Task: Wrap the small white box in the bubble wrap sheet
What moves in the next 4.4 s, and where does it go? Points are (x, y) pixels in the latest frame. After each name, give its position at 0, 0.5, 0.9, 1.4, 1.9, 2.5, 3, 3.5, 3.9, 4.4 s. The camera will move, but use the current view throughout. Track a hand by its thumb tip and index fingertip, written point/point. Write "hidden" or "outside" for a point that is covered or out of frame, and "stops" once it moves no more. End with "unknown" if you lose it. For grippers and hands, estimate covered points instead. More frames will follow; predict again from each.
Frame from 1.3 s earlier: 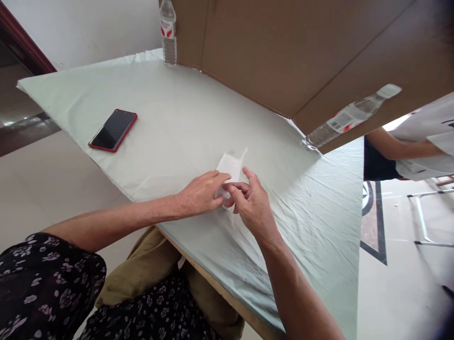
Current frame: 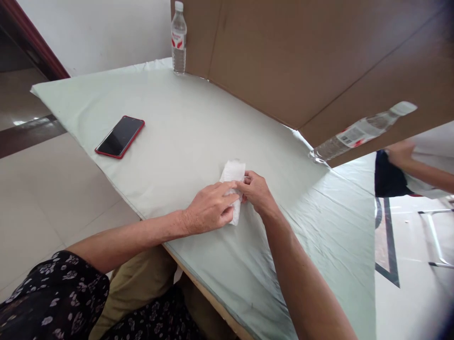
translucent bubble wrap sheet: (233, 185) (233, 188) (236, 186) (233, 203) (227, 216) (228, 196) (228, 183) (230, 189) (227, 188) (226, 192)
small white box with red logo: hidden hidden hidden hidden (225, 214) (227, 201) (227, 190) (227, 200) stops
left hand: (229, 206)/(238, 200) (228, 205)/(236, 201) (226, 204)/(231, 197) (225, 202)/(227, 190) (213, 218)/(226, 202) (225, 190)/(218, 194) (225, 191)/(235, 177) (226, 192)/(231, 175) (226, 191)/(229, 173) (226, 189)/(230, 171)
right hand: (231, 181)/(235, 177) (231, 173)/(234, 177) (232, 174)/(232, 175) (232, 202)/(227, 202) (233, 218)/(225, 209) (224, 209)/(228, 185) (227, 192)/(229, 178) (230, 196)/(232, 180) (232, 194)/(235, 178) (231, 169)/(233, 162)

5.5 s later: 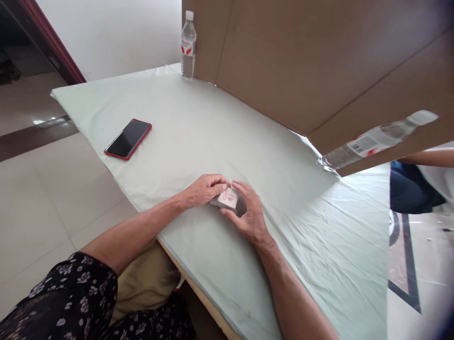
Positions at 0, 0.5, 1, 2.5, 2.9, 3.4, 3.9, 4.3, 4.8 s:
translucent bubble wrap sheet: (226, 198) (227, 196) (230, 196) (234, 192) (235, 195) (227, 198) (229, 188) (233, 178) (230, 174)
small white box with red logo: (228, 198) (229, 195) (230, 196) (233, 194) (228, 205) (213, 213) (221, 201) (223, 195) (229, 188)
left hand: (228, 187)/(230, 190) (220, 185)/(227, 175) (220, 203)/(236, 174) (218, 201)/(239, 172) (230, 202)/(236, 181) (230, 184)/(232, 184) (225, 172)/(229, 171) (226, 183)/(220, 173) (195, 168)/(198, 165)
right hand: (224, 207)/(231, 184) (225, 205)/(236, 182) (227, 203)/(236, 181) (249, 179)/(243, 180) (260, 167)/(255, 168) (271, 166)/(266, 165) (238, 182)/(240, 189) (245, 173)/(243, 180) (262, 172)/(264, 169)

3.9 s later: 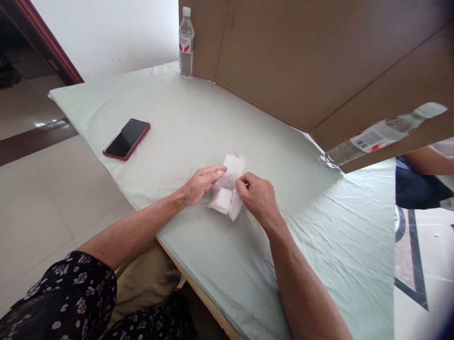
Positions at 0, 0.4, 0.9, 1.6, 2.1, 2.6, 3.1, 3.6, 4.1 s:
translucent bubble wrap sheet: (229, 187) (233, 177) (230, 173) (234, 182) (220, 185) (227, 191) (224, 188) (226, 187) (225, 193)
small white box with red logo: (221, 200) (223, 194) (229, 187) (229, 187) (228, 188) (287, 206) stops
left hand: (225, 171)/(229, 170) (226, 182)/(219, 171) (195, 167)/(197, 164) (213, 181)/(216, 165) (202, 202)/(202, 185) (199, 203)/(203, 187) (194, 201)/(199, 183) (215, 214)/(218, 190) (208, 225)/(215, 193)
right hand: (238, 181)/(240, 187) (245, 171)/(243, 178) (263, 170)/(264, 167) (238, 210)/(231, 202) (229, 196)/(229, 176) (281, 204)/(293, 191) (222, 226)/(228, 201) (236, 217)/(232, 203) (276, 211)/(291, 195)

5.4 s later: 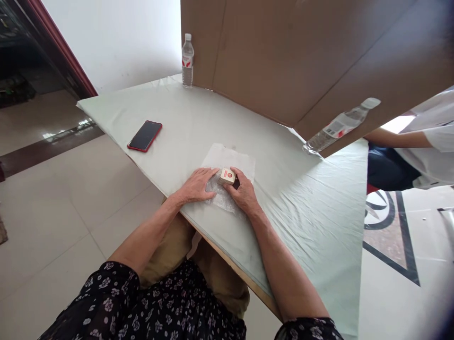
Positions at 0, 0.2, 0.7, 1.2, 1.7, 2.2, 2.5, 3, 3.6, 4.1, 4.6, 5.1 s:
translucent bubble wrap sheet: (227, 175) (227, 175) (230, 169) (230, 166) (231, 166) (231, 167) (230, 169) (228, 170) (232, 167) (238, 168) (238, 175) (237, 170)
left hand: (213, 192)/(220, 171) (208, 193)/(216, 176) (215, 194)/(218, 189) (226, 170)/(225, 172) (226, 172)/(223, 175) (225, 171)/(223, 172) (209, 173)/(215, 167) (205, 172)/(200, 166) (216, 169)/(213, 170) (225, 175)/(229, 178) (228, 178)/(231, 179) (228, 179)/(230, 181)
right hand: (224, 184)/(228, 168) (232, 187)/(235, 174) (236, 191)/(232, 193) (238, 171)/(236, 175) (237, 173)/(236, 177) (228, 182)/(223, 176) (228, 186)/(222, 172) (227, 185)/(221, 175) (228, 181)/(222, 176) (240, 183)/(233, 178) (243, 180)/(257, 173) (240, 171)/(250, 161)

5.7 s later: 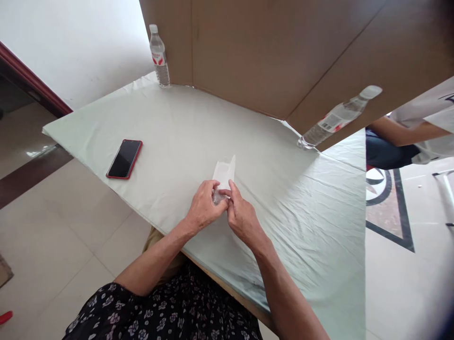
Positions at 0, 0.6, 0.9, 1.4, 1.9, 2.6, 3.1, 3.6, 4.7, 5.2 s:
translucent bubble wrap sheet: (224, 178) (222, 182) (223, 180) (222, 180) (223, 192) (221, 201) (220, 197) (218, 195) (214, 197) (218, 196)
left hand: (220, 200)/(219, 185) (216, 200)/(222, 192) (218, 200)/(227, 186) (218, 199)/(228, 192) (216, 198)/(213, 177) (210, 203)/(218, 193) (220, 193)/(219, 192) (219, 198)/(220, 185) (213, 190)/(218, 186) (213, 189)/(217, 186)
right hand: (230, 203)/(226, 179) (231, 186)/(237, 176) (222, 177)/(225, 171) (221, 170)/(223, 173) (223, 193)/(218, 192) (229, 205)/(218, 196) (222, 189)/(223, 197) (224, 192)/(220, 187) (220, 199)/(214, 195) (219, 202)/(219, 181)

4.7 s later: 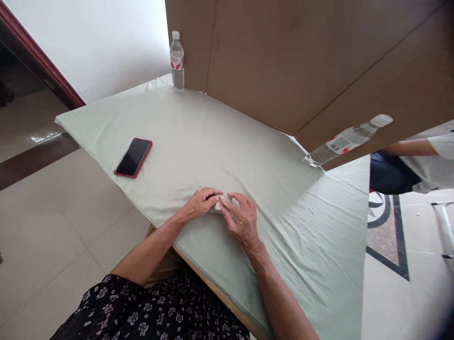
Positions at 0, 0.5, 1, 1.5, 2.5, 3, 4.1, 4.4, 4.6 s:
translucent bubble wrap sheet: (219, 205) (222, 205) (222, 199) (222, 199) (222, 199) (220, 195) (229, 197) (234, 189) (236, 188)
small white box with red logo: (219, 205) (223, 205) (224, 199) (224, 199) (224, 199) (221, 195) (222, 203) (225, 200) (225, 197)
left hand: (218, 197)/(223, 194) (218, 197)/(222, 194) (205, 187)/(210, 180) (193, 203)/(189, 187) (196, 210)/(194, 190) (217, 205)/(222, 180) (221, 201)/(228, 186) (225, 206)/(225, 182) (218, 193)/(218, 186)
right hand: (225, 207)/(219, 203) (223, 211)/(225, 190) (247, 198)/(247, 187) (265, 210)/(267, 200) (246, 210)/(244, 201) (226, 197)/(222, 197) (251, 157)/(253, 158) (237, 193)/(252, 176) (251, 193)/(260, 179)

